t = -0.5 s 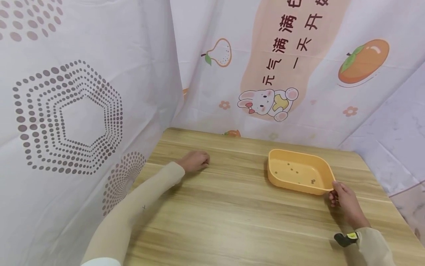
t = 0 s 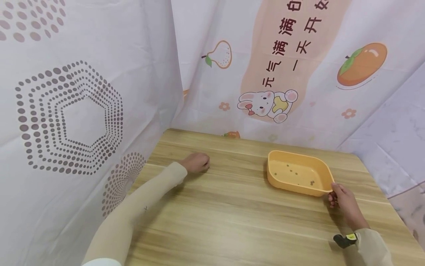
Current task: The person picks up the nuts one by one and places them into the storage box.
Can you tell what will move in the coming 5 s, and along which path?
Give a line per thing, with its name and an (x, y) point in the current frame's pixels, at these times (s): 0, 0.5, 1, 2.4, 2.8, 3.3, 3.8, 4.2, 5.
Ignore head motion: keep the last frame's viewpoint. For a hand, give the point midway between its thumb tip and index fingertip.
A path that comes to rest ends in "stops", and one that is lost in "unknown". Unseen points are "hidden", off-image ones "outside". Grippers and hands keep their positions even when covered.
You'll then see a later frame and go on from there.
small metal nut: (206, 166) (207, 165) (209, 166) (219, 166) (225, 166) (233, 165) (240, 166) (247, 167) (258, 167)
left hand: (205, 168) (206, 169) (208, 169) (219, 169) (225, 168) (233, 167) (241, 168) (248, 168) (260, 169)

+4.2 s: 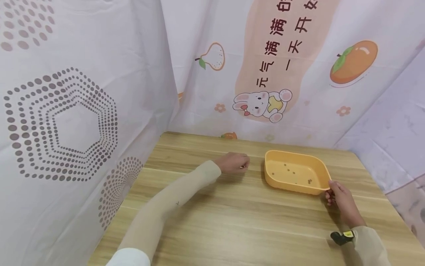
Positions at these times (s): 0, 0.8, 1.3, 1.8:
small metal nut: (244, 167) (254, 167) (264, 169) (270, 171)
left hand: (245, 169) (256, 169) (265, 170) (271, 173)

